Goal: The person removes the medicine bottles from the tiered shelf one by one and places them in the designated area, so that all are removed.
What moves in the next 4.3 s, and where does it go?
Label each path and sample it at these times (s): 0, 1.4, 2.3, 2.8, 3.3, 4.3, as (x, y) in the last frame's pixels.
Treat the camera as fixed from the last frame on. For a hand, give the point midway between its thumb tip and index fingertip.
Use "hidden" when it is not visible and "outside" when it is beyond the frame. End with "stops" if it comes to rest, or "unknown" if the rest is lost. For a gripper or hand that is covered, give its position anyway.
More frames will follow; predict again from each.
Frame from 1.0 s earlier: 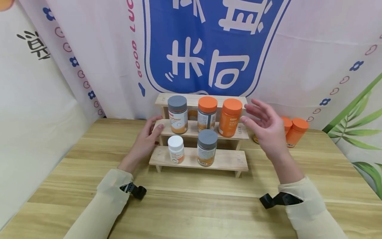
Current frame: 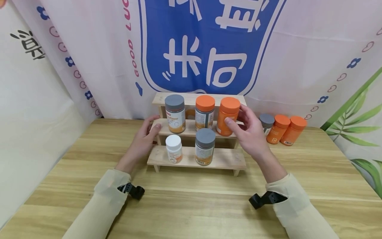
solid orange bottle: (227, 117) (241, 120) (259, 121) (267, 125) (269, 134) (268, 141)
right hand: (224, 110) (234, 113) (253, 114) (261, 118) (265, 127) (263, 133)

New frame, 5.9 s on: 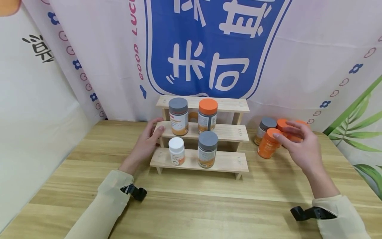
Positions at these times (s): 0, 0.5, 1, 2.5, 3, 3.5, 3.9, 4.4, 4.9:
clear bottle with orange cap: (208, 116) (208, 116) (208, 116) (208, 116) (208, 116) (210, 116) (222, 116) (244, 116) (264, 117)
right hand: (275, 127) (266, 124) (251, 126) (204, 110) (201, 109) (204, 106) (216, 106) (238, 107) (260, 108)

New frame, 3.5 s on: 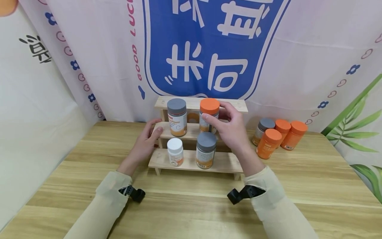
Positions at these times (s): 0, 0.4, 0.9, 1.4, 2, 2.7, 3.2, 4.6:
clear bottle with orange cap: (209, 116) (221, 116) (242, 117) (262, 118) (286, 118) (304, 122) (299, 130) (286, 147)
right hand: (202, 107) (215, 106) (237, 108) (259, 109) (284, 109) (300, 114) (294, 121) (282, 141)

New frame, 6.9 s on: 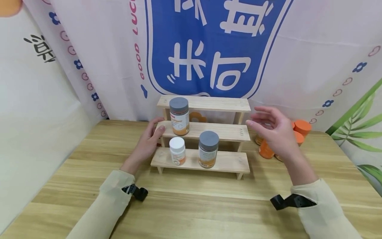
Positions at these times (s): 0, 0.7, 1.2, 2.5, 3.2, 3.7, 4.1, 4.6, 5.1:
gray-capped bottle with white and orange label: (180, 116) (180, 116) (180, 116) (182, 116) (203, 108) (224, 102) (243, 103) (271, 106) (300, 112)
right hand: (245, 114) (203, 103) (182, 106) (175, 107) (195, 101) (217, 93) (237, 93) (266, 97) (296, 103)

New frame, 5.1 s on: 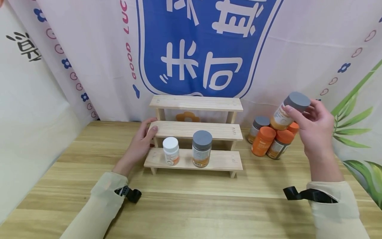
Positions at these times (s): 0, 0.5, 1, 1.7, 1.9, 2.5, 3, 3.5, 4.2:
gray-capped bottle with white and orange label: (289, 111) (307, 116) (316, 126) (305, 139) (302, 141) (296, 145) stops
right hand: (286, 102) (306, 108) (312, 116) (300, 132) (297, 135) (292, 140) (289, 140) (290, 138) (284, 116)

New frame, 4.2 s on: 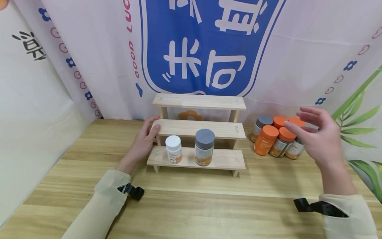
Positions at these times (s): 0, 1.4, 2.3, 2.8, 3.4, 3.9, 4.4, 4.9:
gray-capped bottle with gray and orange label: (204, 147) (204, 147) (204, 148) (207, 148) (220, 142) (233, 139) (240, 137) (262, 143)
right hand: (288, 115) (199, 143) (198, 141) (202, 141) (215, 135) (229, 132) (237, 130) (259, 136)

